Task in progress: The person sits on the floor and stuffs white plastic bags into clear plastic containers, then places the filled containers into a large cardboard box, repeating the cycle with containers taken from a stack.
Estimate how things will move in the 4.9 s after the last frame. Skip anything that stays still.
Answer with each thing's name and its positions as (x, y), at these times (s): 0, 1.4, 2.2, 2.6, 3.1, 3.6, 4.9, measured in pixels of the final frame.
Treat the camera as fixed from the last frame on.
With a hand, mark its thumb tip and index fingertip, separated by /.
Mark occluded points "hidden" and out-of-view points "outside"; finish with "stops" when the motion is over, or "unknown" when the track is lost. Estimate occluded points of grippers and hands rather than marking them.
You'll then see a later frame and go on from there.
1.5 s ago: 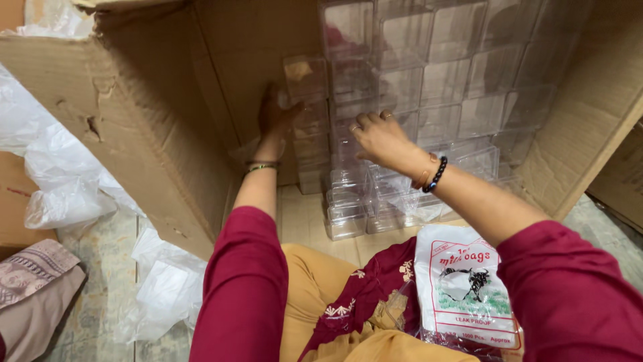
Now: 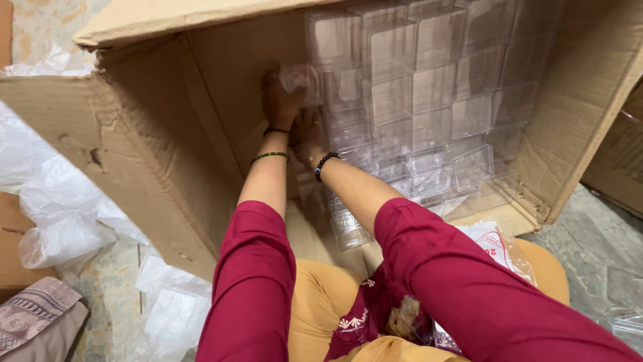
clear plastic container: (299, 85) (279, 214) hidden hidden hidden hidden hidden
clear plastic container: (315, 191) (315, 191) (315, 191) (304, 190) (292, 189) (304, 188) hidden
clear plastic container: (310, 161) (310, 161) (310, 161) (305, 157) (288, 157) (403, 140) hidden
thin white plastic bag: hidden hidden hidden hidden hidden (261, 203) (345, 261)
left hand: (313, 77)/(277, 50) (283, 214)/(268, 198) (318, 202)/(304, 202) (317, 193)/(307, 190) (310, 198)/(297, 192) (298, 206)/(276, 180) (331, 227)/(348, 213)
right hand: (286, 137)/(283, 106) (359, 180)/(355, 152) (362, 186)/(362, 150) (284, 167)/(278, 145) (275, 168)/(271, 150) (406, 151)/(419, 120) (365, 277)/(366, 250)

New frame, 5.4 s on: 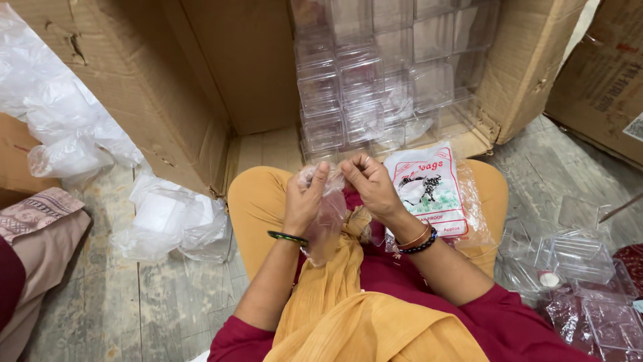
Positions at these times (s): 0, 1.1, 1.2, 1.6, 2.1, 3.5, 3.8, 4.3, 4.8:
printed packet of milk bags: (427, 196) (427, 196) (427, 196) (427, 196) (427, 196) (291, 209) (290, 211) (289, 212) (290, 224)
clear plastic container: hidden (294, 116) (274, 161) (277, 247) (218, 290) (187, 273) stops
thin white plastic bag: (327, 211) (294, 128) (276, 174) (278, 251) (218, 290) (188, 276) stops
left hand: (325, 165)/(329, 176) (266, 117)/(272, 116) (247, 173)/(249, 165) (248, 227)/(267, 233) (208, 286)/(219, 297) (250, 234)/(257, 227) (232, 223)/(251, 219) (250, 227)/(257, 221) (259, 224)/(254, 220)
right hand: (347, 165)/(345, 170) (322, 104)/(324, 112) (308, 146)/(308, 152) (280, 206)/(288, 209) (332, 222)/(338, 215) (283, 219)/(278, 210) (276, 219)/(277, 215) (283, 209)/(284, 206) (292, 199)/(292, 199)

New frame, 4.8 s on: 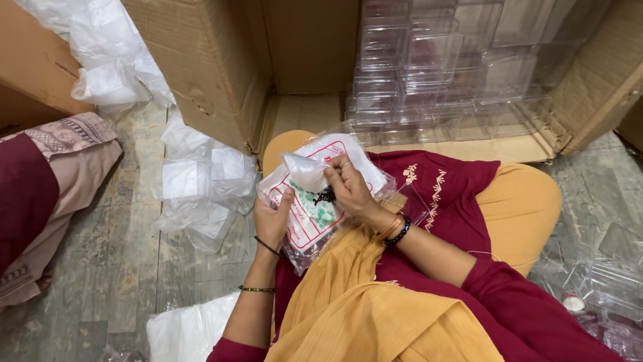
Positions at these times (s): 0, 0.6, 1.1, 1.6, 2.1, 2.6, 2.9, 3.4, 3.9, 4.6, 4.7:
printed packet of milk bags: (320, 196) (324, 180) (313, 183) (296, 198) stops
bunch of white plastic bags: (306, 171) (308, 172) (470, 141) (377, 197) (379, 151) (358, 170) (366, 177) (378, 187) (382, 184) (383, 191) (382, 192)
left hand: (288, 190)/(283, 185) (333, 208)/(293, 162) (335, 210)/(291, 167) (363, 145)/(375, 135) (365, 112)/(367, 118) (353, 110)/(365, 128) (355, 115)/(367, 143) (390, 137)/(388, 129) (397, 152)/(390, 143) (395, 137)/(391, 149) (394, 139)/(389, 153)
right hand: (327, 171)/(326, 171) (326, 177)/(314, 171) (491, 105)/(479, 91) (388, 144)/(359, 144) (390, 144)/(384, 119) (383, 132)/(378, 132) (369, 141)/(374, 153) (418, 126)/(412, 146) (413, 146)/(410, 145) (428, 136)/(422, 144) (432, 133)/(422, 143)

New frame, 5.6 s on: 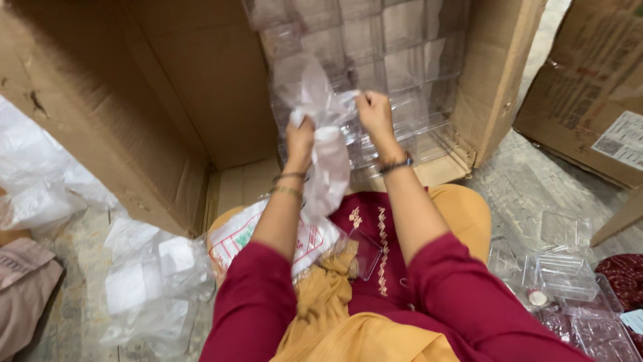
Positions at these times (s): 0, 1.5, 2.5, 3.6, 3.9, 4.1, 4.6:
bunch of white plastic bags: (327, 166) (318, 275) (170, 311) (305, 201) (307, 206) (311, 212) (307, 222)
clear plastic container: (320, 101) (301, 213) (121, 276) (110, 282) stops
left hand: (310, 112)/(311, 111) (296, 233)/(299, 225) (110, 274)/(122, 281) (297, 168)/(295, 166) (310, 177)/(299, 184) (308, 175)/(303, 176) (306, 182)/(302, 192)
right hand: (355, 89)/(357, 102) (312, 230)/(305, 214) (401, 129)/(423, 87) (330, 168)/(330, 153) (324, 176)/(319, 172) (329, 173)/(325, 171) (319, 173)/(319, 182)

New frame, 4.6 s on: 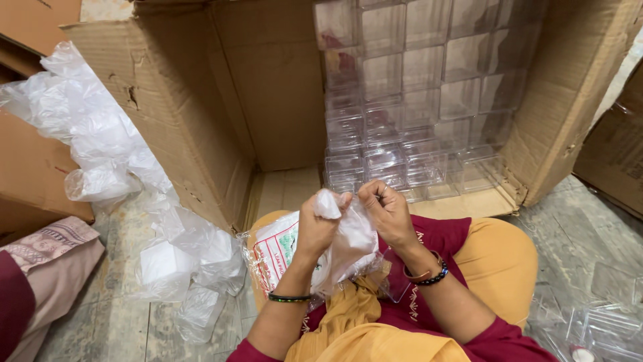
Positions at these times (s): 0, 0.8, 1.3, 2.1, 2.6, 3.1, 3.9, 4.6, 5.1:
bunch of white plastic bags: (347, 236) (336, 260) (328, 168) (285, 295) (244, 331) (197, 261) (350, 232) (354, 250) (367, 170)
clear plastic container: (345, 131) (345, 131) (337, 126) (262, 249) (206, 255) (151, 259) hidden hidden hidden
left hand: (351, 198)/(345, 206) (329, 215)/(332, 225) (326, 118)/(331, 117) (262, 266)/(268, 257) (221, 290)/(236, 283) (194, 230)/(193, 225) (350, 194)/(345, 205) (345, 195)/(353, 198) (356, 118)/(358, 118)
right hand: (365, 190)/(363, 199) (380, 193)/(377, 198) (358, 132)/(358, 114) (303, 241)/(300, 245) (291, 268)/(294, 264) (322, 226)/(325, 218) (365, 192)/(366, 196) (393, 181)/(391, 182) (407, 104)/(405, 121)

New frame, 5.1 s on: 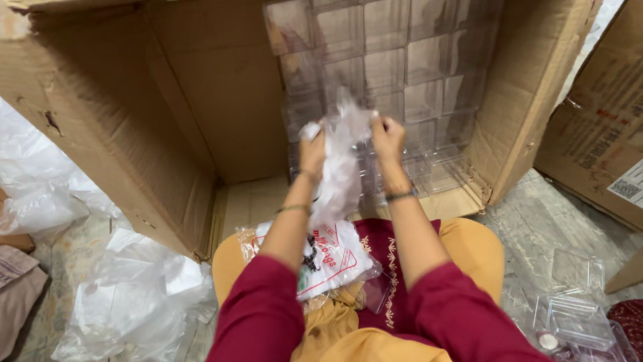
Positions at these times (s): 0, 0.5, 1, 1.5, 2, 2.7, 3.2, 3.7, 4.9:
bunch of white plastic bags: (337, 176) (286, 308) (139, 335) (225, 267) (290, 269) (323, 213) (309, 237) (333, 180) (140, 304)
clear plastic container: (347, 126) (293, 288) (106, 274) (94, 311) (94, 311) (94, 311) (94, 311) (94, 311) hidden
clear plastic container: hidden hidden hidden hidden hidden hidden (343, 137) (343, 145) (99, 296)
left hand: (321, 123)/(324, 123) (278, 259)/(288, 245) (102, 276)/(108, 295) (197, 218)/(209, 219) (282, 232)/(282, 224) (316, 183)/(315, 185) (301, 179)/(308, 181) (318, 130)/(320, 133) (133, 269)/(110, 285)
right hand: (372, 107)/(371, 125) (304, 221)/(300, 230) (405, 173)/(417, 160) (430, 184)/(447, 152) (456, 182)/(461, 143) (336, 168)/(333, 158) (366, 176)/(362, 172) (362, 118)/(363, 136) (277, 51)/outside

